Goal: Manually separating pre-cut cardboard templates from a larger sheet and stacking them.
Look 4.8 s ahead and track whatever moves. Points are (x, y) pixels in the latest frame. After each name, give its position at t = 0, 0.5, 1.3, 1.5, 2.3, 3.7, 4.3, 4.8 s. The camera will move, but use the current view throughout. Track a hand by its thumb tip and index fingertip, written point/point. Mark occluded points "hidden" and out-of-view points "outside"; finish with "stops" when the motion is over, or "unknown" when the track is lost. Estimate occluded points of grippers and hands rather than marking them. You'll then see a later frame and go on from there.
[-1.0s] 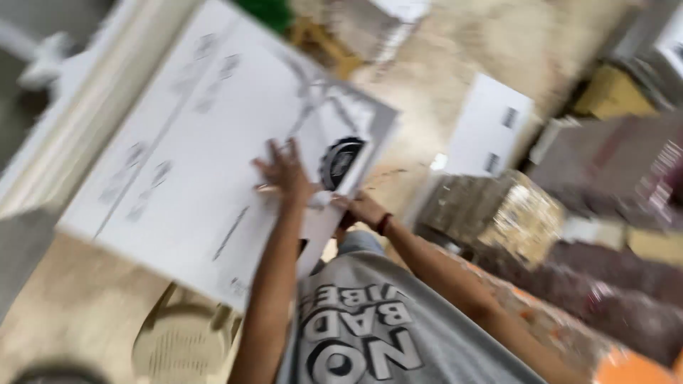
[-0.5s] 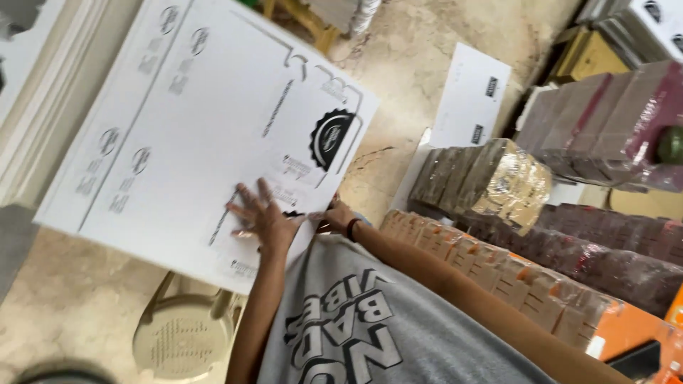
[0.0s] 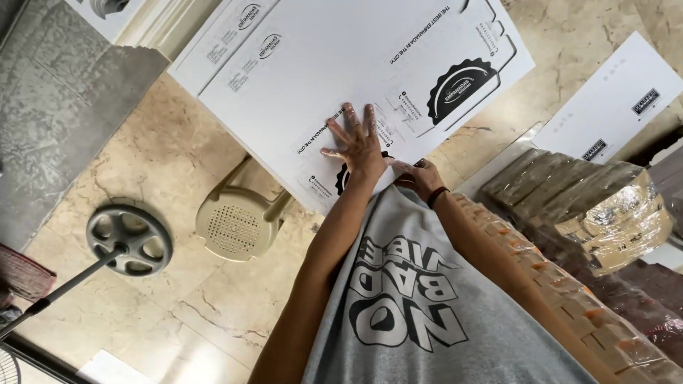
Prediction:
white printed die-cut cardboard sheet: (357, 69) (358, 69) (365, 55) (369, 58) (358, 66) (352, 71) (366, 64) (349, 70)
left hand: (392, 162)/(367, 107) (388, 164)/(367, 106) (376, 137)/(369, 90) (370, 121)/(402, 85) (348, 187)/(327, 133) (287, 184)/(302, 187) (273, 176)/(300, 175) (283, 172)/(302, 171)
right hand: (398, 164)/(403, 164) (389, 173)/(398, 173) (425, 138)/(411, 144) (412, 138)/(407, 139) (380, 180)/(380, 186) (325, 188)/(348, 194) (292, 162)/(317, 170) (277, 168)/(311, 172)

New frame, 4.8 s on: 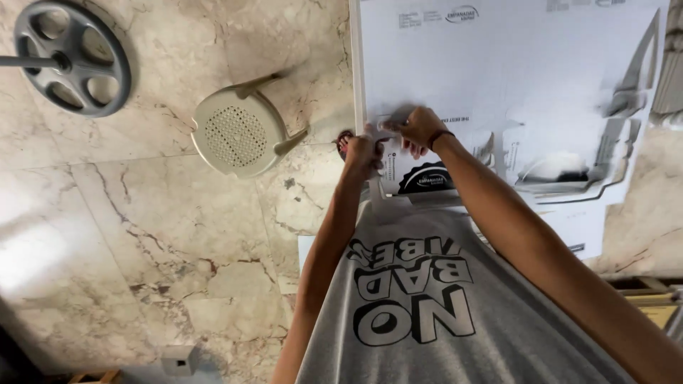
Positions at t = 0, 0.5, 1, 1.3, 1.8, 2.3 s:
white printed die-cut cardboard sheet: (512, 98) (497, 100) (496, 102) (511, 106) (513, 118) (491, 98)
left hand: (366, 132)/(382, 142) (367, 110)/(381, 138) (394, 171)/(398, 166) (421, 196)/(428, 190) (382, 173)/(357, 170) (483, 112)/(442, 66)
right hand: (377, 128)/(401, 152) (375, 130)/(399, 147) (426, 131)/(434, 146) (506, 157)/(506, 165) (490, 157)/(500, 167) (490, 135)/(484, 154)

